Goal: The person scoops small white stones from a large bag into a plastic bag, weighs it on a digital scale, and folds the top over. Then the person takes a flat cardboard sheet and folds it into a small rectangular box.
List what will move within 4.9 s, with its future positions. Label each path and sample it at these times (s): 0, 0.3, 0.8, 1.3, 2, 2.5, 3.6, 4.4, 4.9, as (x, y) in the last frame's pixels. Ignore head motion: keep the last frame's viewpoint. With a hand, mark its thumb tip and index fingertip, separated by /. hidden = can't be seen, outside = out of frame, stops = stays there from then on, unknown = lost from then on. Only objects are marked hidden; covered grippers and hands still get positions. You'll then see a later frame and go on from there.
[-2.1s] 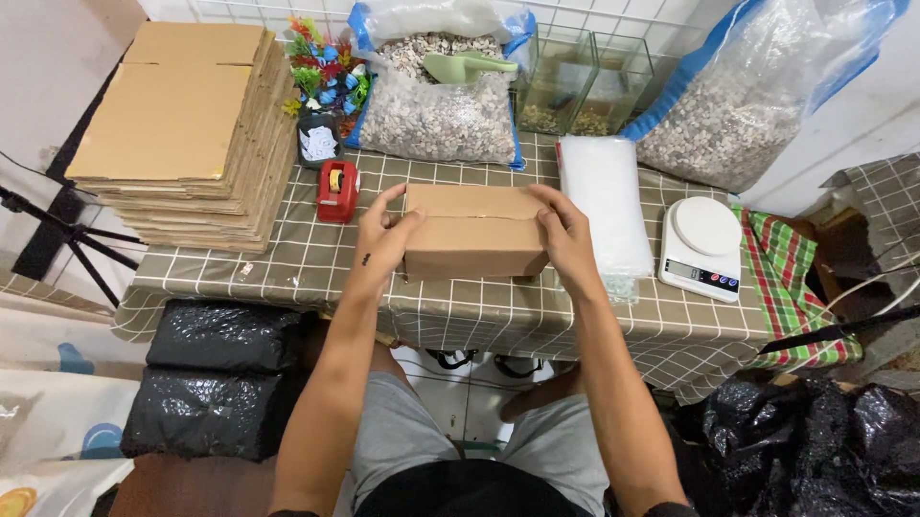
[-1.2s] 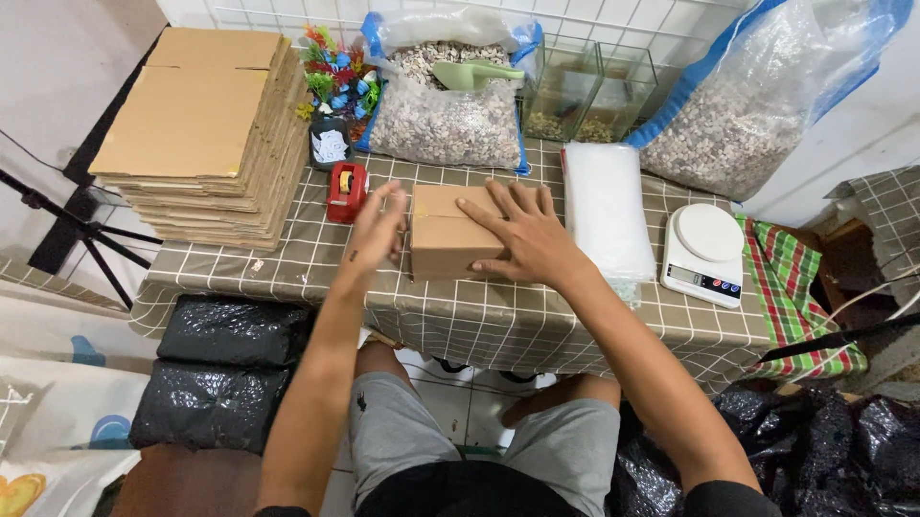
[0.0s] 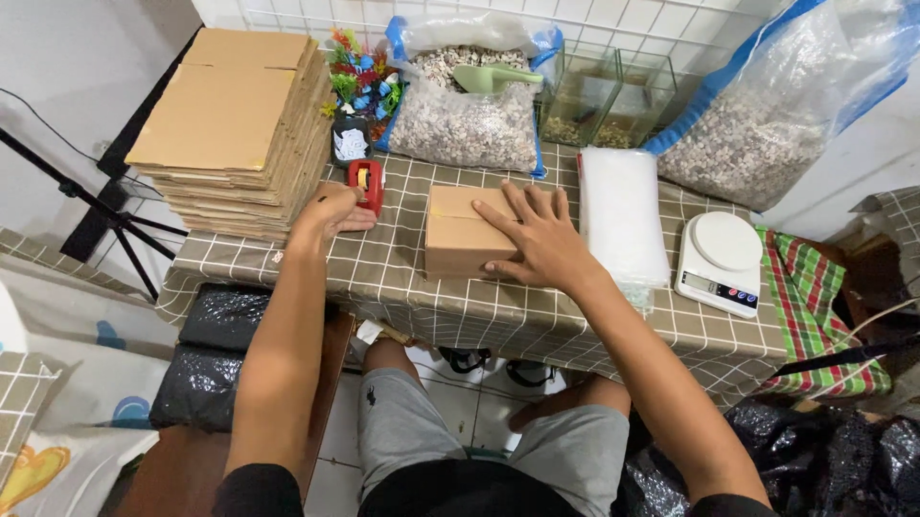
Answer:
left hand: (361, 189)/(356, 195) (361, 201)/(364, 204) (356, 218)/(361, 218) (396, 244)/(414, 210) (425, 239)/(436, 218) (426, 241)/(433, 218) (431, 243)/(424, 212) (426, 236)/(423, 223) (430, 233)/(431, 237)
right hand: (488, 270)/(475, 205) (487, 269)/(476, 205) (487, 275)/(475, 212) (493, 280)/(476, 224) stops

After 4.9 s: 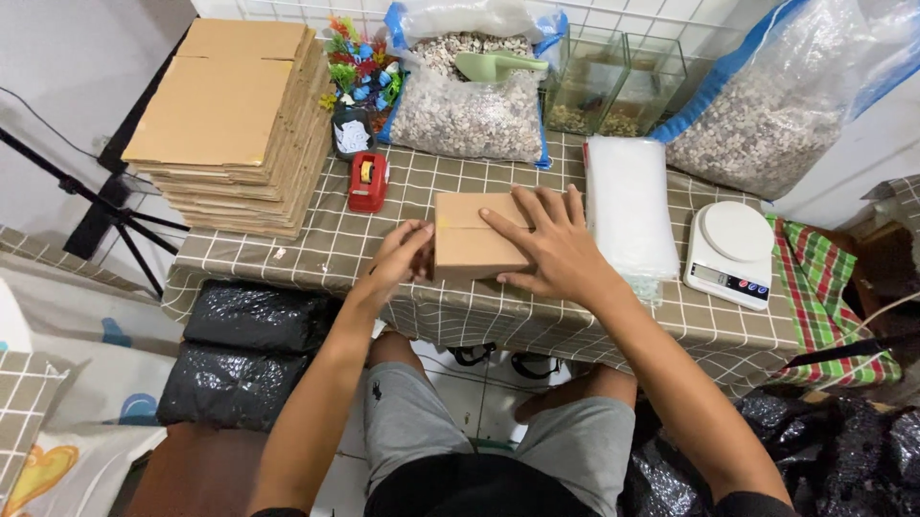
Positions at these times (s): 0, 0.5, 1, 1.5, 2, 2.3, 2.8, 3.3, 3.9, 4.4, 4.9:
left hand: (433, 227)/(434, 230) (386, 225)/(389, 222) (360, 183)/(357, 198) (365, 182)/(363, 188) (365, 203)/(366, 204) (365, 216)/(366, 208) (453, 240)/(463, 239) (586, 278)/(619, 209) (597, 248)/(598, 184) (568, 290)/(575, 222) (564, 289)/(575, 222)
right hand: (500, 280)/(483, 215) (524, 286)/(522, 180) (557, 283)/(581, 175) (554, 278)/(573, 198) (558, 283)/(581, 188) (560, 283)/(597, 179) (577, 270)/(578, 244) (600, 272)/(596, 269) (671, 231)/(666, 233) (592, 236)/(584, 240) (589, 238)/(582, 243)

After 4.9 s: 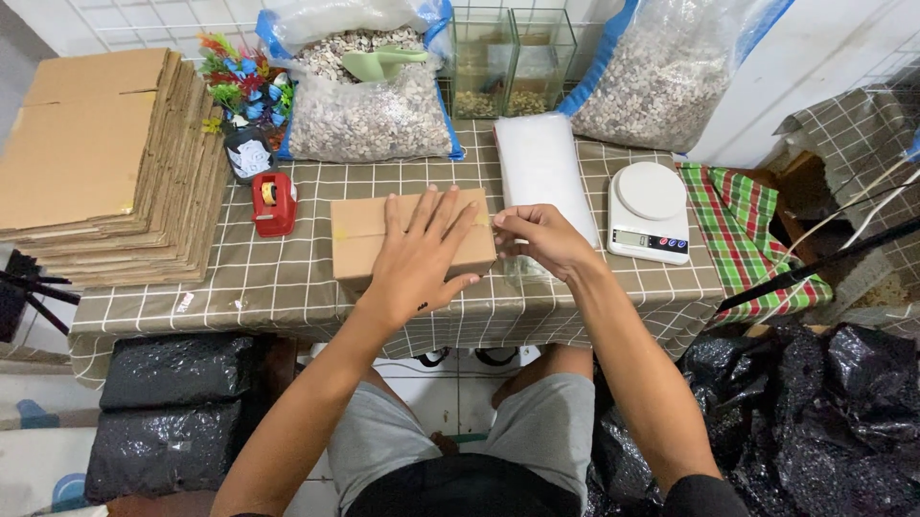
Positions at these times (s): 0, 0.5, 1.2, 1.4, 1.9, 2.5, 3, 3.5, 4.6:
small brown cardboard box: (413, 240) (413, 240) (414, 240) (414, 239) (415, 241) (413, 242) (410, 243) (407, 240) (421, 207)
left hand: (477, 278)/(475, 208) (475, 279)/(479, 207) (473, 280)/(493, 214) (472, 278)/(493, 217) (470, 278)/(490, 219) (465, 276)/(490, 215) (461, 276)/(482, 213) (328, 223)/(282, 196) (364, 260)/(341, 250)
right hand: (496, 220)/(491, 227) (499, 220)/(494, 224) (498, 219)/(493, 224) (498, 221)/(493, 224) (493, 223)/(488, 231) (495, 216)/(502, 222) (479, 248)/(487, 212) (490, 233)/(507, 209) (543, 218)/(507, 200)

